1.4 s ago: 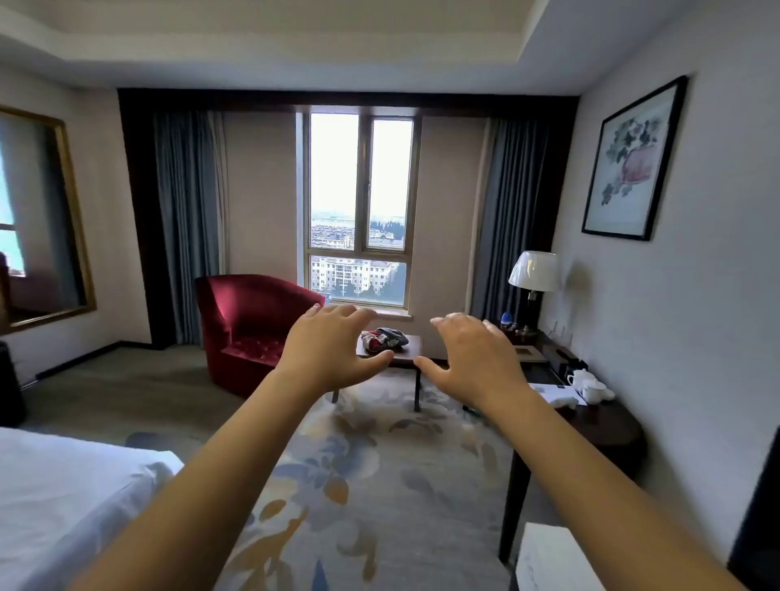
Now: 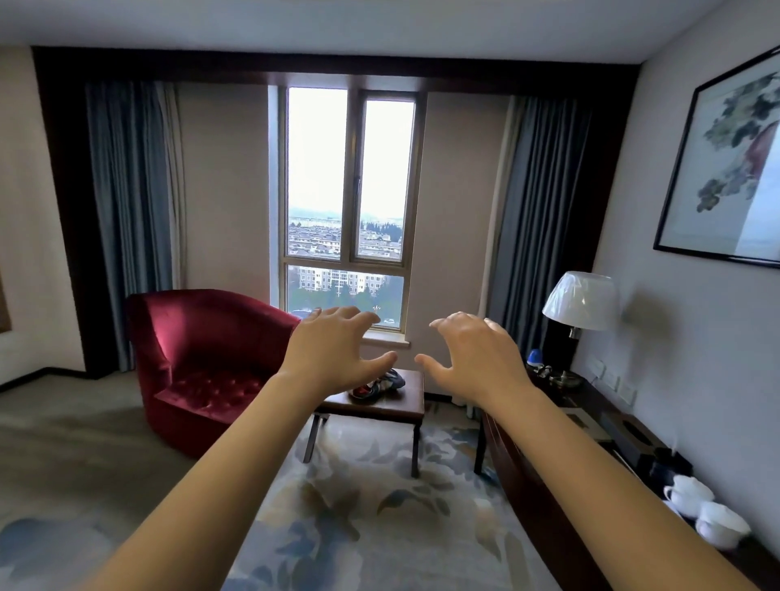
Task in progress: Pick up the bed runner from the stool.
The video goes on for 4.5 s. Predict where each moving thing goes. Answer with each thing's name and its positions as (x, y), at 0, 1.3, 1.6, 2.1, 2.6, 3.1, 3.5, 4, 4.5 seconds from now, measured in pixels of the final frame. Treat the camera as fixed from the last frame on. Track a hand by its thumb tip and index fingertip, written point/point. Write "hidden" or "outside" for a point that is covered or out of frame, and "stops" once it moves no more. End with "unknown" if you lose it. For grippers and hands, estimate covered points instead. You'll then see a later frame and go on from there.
left hand: (395, 351)/(380, 318) (397, 265)/(389, 255) (402, 261)/(395, 251) (395, 254)/(389, 246) (388, 252)/(383, 245) (386, 246)/(381, 240) (384, 249)/(380, 244) (380, 288)/(377, 285) (376, 343)/(371, 343)
right hand: (414, 354)/(431, 324) (406, 265)/(413, 252) (409, 262)/(416, 249) (399, 255)/(405, 245) (393, 252)/(398, 245) (391, 247)/(396, 242) (387, 250)/(392, 245) (385, 286)/(389, 281) (385, 340)/(386, 336)

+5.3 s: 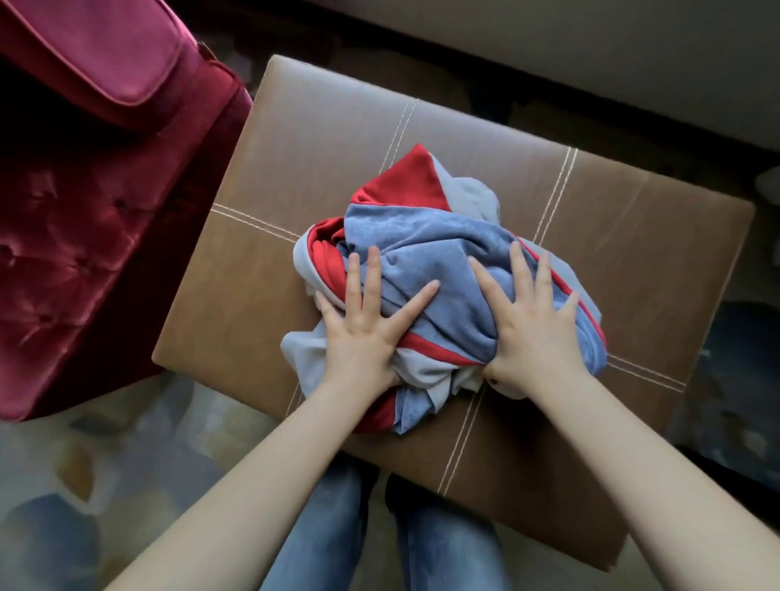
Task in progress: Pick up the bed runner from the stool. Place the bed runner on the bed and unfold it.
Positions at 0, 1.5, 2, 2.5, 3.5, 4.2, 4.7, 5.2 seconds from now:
blue, red and gray bed runner: (439, 292) outside hidden hidden hidden hidden hidden hidden

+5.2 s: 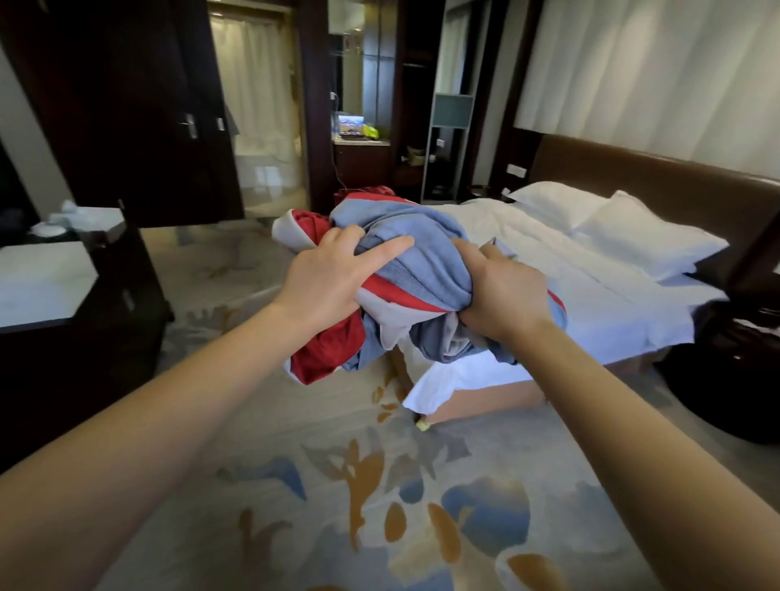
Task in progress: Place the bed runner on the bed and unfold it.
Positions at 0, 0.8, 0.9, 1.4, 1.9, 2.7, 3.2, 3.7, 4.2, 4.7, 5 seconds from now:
blue, red and gray bed runner: (408, 280) (334, 238) (343, 235) (380, 198) (381, 178) (395, 160) (403, 152) (409, 146) (428, 147) (448, 147) (450, 155)
left hand: (365, 277)/(400, 234) (299, 238)/(322, 198) (310, 236)/(333, 197) (358, 197)/(374, 167) (364, 176)/(377, 152) (383, 159)/(393, 141) (392, 151)/(401, 135) (401, 144)/(410, 131) (420, 146)/(430, 133) (441, 146)/(450, 134) (445, 154)/(454, 143)
right hand: (464, 296)/(453, 248) (383, 255)/(371, 205) (387, 250)/(378, 203) (413, 208)/(407, 174) (406, 188)/(402, 159) (414, 168)/(412, 145) (418, 159)/(417, 138) (423, 155)/(424, 136) (439, 155)/(442, 139) (457, 154)/(462, 140) (456, 162)/(463, 149)

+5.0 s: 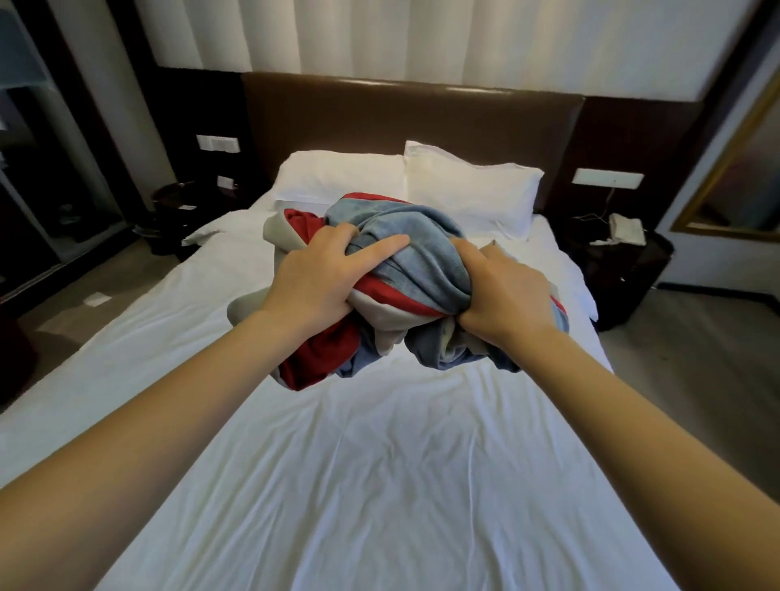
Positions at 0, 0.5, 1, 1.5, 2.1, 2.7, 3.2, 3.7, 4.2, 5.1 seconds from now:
blue, red and gray bed runner: (402, 283) (354, 336) (339, 403) (345, 451) (348, 456) (346, 452) (336, 448) (324, 448) (303, 442) (361, 452)
left hand: (366, 281)/(397, 231) (327, 328)/(358, 299) (312, 394)/(332, 378) (319, 446)/(338, 432) (319, 459)/(345, 442) (303, 446)/(322, 431) (300, 435)/(303, 438) (235, 423)/(242, 422) (256, 439)/(264, 438) (303, 454)/(309, 452)
right hand: (460, 303)/(447, 241) (397, 367)/(398, 314) (370, 427)/(373, 390) (372, 480)/(373, 447) (365, 494)/(375, 451) (324, 465)/(341, 437) (333, 461)/(335, 442) (274, 444)/(268, 446) (289, 425)/(294, 419) (447, 422)/(444, 424)

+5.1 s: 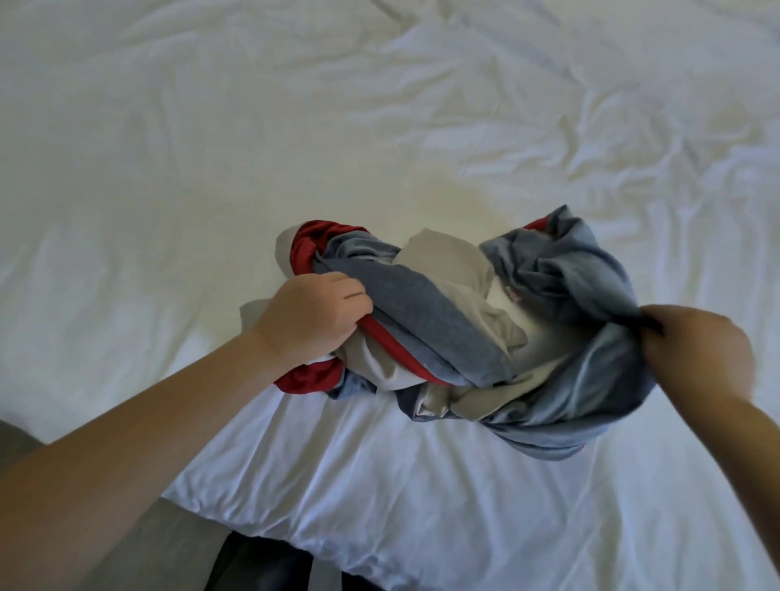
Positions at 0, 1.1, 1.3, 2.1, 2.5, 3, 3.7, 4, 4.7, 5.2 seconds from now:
blue, red and gray bed runner: (457, 335) (487, 356) (495, 367) (543, 388) (528, 390) (495, 379) (470, 348) (484, 366) (515, 355) (519, 360)
left hand: (347, 313)/(359, 311) (614, 458)/(632, 448) (676, 445)/(641, 420) (760, 473)/(773, 467) (668, 421)/(656, 386) (486, 344)/(499, 337) (434, 284)/(459, 273) (511, 349)/(513, 351) (505, 275)/(504, 281) (512, 272)/(507, 272)
right hand: (649, 326)/(632, 324) (713, 464)/(709, 442) (674, 438)/(710, 423) outside (725, 449)/(739, 422) (509, 359)/(503, 346) (487, 313)/(486, 301) (521, 394)/(511, 357) (565, 455)/(577, 443) (551, 475)/(558, 455)

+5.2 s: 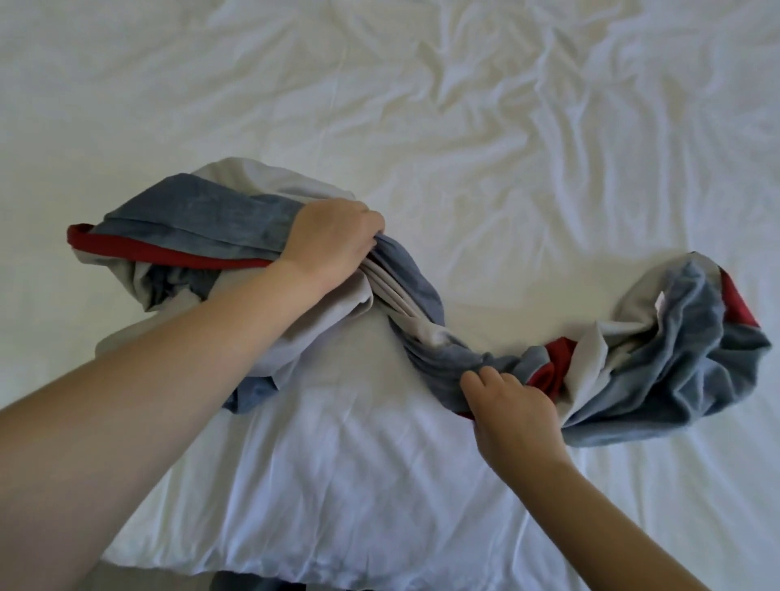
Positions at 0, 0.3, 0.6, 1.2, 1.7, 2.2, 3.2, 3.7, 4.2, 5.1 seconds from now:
blue, red and gray bed runner: (408, 317) (383, 295) (281, 286) (233, 245) (269, 247) (272, 248) (163, 222) (69, 205) (29, 216) outside
left hand: (374, 225)/(374, 227) (292, 240)/(281, 202) (189, 259)/(170, 202) (108, 97)/(145, 103) (201, 121)/(200, 128) (237, 297)/(239, 296) (49, 320)/(69, 299) outside (3, 320)/outside outside
right hand: (474, 428)/(471, 406) (404, 329)/(416, 329) (280, 235)/(278, 205) (262, 132)/(251, 107) (312, 135)/(297, 129) (328, 229)/(292, 212) (190, 282)/(164, 265) (1, 265)/outside (61, 287)/(18, 243) outside

